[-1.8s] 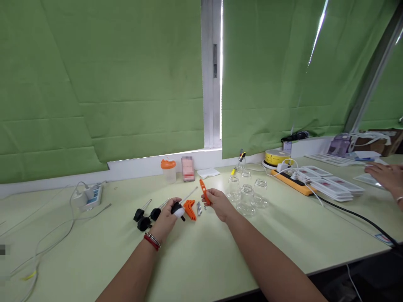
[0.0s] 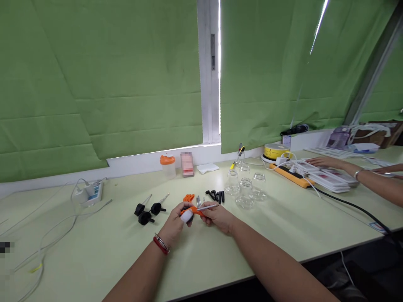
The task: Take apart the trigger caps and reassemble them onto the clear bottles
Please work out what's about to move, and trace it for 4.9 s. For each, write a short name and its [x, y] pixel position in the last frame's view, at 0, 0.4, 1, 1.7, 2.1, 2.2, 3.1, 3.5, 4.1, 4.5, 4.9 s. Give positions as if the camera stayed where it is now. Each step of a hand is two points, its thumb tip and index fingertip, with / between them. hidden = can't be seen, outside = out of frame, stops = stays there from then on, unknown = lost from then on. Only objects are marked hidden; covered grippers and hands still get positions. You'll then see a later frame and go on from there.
black sprayer cap with dip tube: [186, 215] [185, 215] [178, 209] [178, 210] [178, 209] [178, 209] [182, 211] [185, 212] [188, 213] stops
orange trigger lever: [198, 211] [195, 210] [186, 201] [186, 202] [186, 202] [186, 202] [190, 207] [188, 206] [188, 208] stops
small metal piston with spring: [199, 201] [199, 201] [199, 201] [201, 209] [201, 215] [203, 214] [193, 215] [188, 215] [187, 199] [187, 201] hidden
left hand: [193, 209]/[195, 208] [184, 202]/[190, 205] [178, 198]/[181, 203] [178, 198]/[181, 204] [179, 198]/[182, 205] [179, 198]/[181, 206] [183, 200]/[186, 205] [185, 201]/[189, 207] [187, 201]/[192, 209] stops
right hand: [199, 209]/[201, 214] [199, 207]/[199, 212] [205, 209]/[202, 212] [209, 219]/[202, 223] [207, 217]/[199, 221] [209, 216]/[202, 219] [195, 233]/[189, 233] [195, 219]/[184, 216] [187, 197]/[187, 191] [187, 200]/[186, 194] [187, 204]/[185, 204]

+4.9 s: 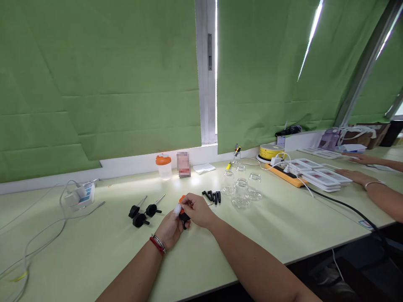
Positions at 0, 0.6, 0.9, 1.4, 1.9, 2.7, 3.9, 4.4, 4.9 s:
black sprayer cap with dip tube: [184, 216] [184, 214] [183, 216] [185, 220] [184, 218] [173, 208] stops
orange trigger lever: [183, 211] hidden hidden hidden [193, 211] [182, 200] [176, 198] stops
black sprayer nozzle piece: [206, 195] [206, 195] [206, 195] [206, 195] [206, 194] [205, 193] [190, 211] stops
left hand: [183, 203]/[189, 211] [185, 203]/[189, 206] [184, 205]/[190, 204] [192, 217]/[194, 213] [192, 218]/[192, 215] [180, 204]/[181, 203] [180, 211]/[177, 203] stops
right hand: [183, 206]/[182, 206] [181, 220]/[179, 215] [180, 222]/[179, 217] [188, 219]/[178, 219] [200, 193]/[197, 193] [209, 196]/[208, 197] [191, 216]/[187, 215] stops

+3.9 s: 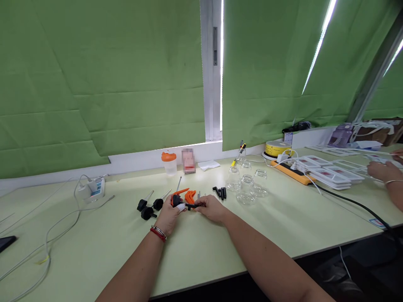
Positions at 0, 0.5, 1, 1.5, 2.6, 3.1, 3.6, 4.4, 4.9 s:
black sprayer cap with dip tube: [176, 200] [178, 202] [177, 201] [175, 198] [186, 198] [189, 205] [189, 205] [189, 209] [189, 216]
orange trigger lever: [181, 192] [183, 192] [181, 191] [183, 195] hidden hidden hidden [180, 220] [178, 225]
black sprayer nozzle piece: [195, 206] [196, 206] [196, 205] [190, 208] [195, 213] [196, 215] [196, 217] [185, 206] [186, 207]
left hand: [186, 205]/[182, 197] [187, 206]/[183, 199] [187, 205]/[183, 199] [183, 202]/[175, 187] [197, 219]/[183, 186] [199, 220]/[189, 186] [200, 221]/[191, 188] [187, 198]/[191, 192] [188, 199]/[194, 198]
right hand: [196, 209]/[192, 209] [198, 210]/[194, 210] [198, 208]/[194, 209] [192, 214]/[182, 207] [191, 208]/[187, 210] [191, 209]/[189, 212] [191, 210]/[189, 214] [208, 197]/[204, 197] [209, 202]/[205, 204]

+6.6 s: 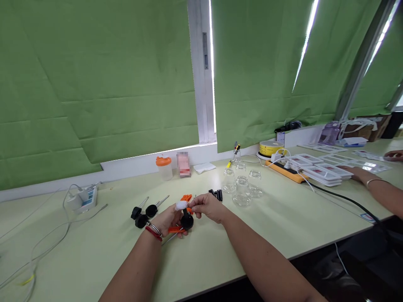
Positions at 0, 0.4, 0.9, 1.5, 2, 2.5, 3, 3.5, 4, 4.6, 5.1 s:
right hand: [191, 210]/[189, 208] [190, 217]/[190, 214] [190, 218]/[191, 214] stops

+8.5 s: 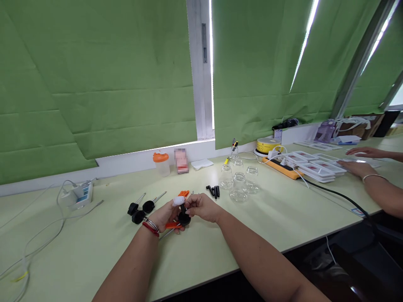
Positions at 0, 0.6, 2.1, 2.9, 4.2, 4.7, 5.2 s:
black sprayer cap with dip tube: [184, 218] [184, 218] [184, 218] [184, 218] [181, 202] stops
left hand: [185, 198]/[193, 210] [185, 197]/[192, 210] [185, 197]/[193, 208] [186, 198]/[193, 211] [191, 213]/[184, 186] [193, 215]/[186, 186] [196, 217]/[188, 188]
right hand: [185, 215]/[187, 209] [185, 215]/[187, 208] [185, 215]/[188, 208] [186, 216]/[188, 209] [187, 206]/[188, 201] stops

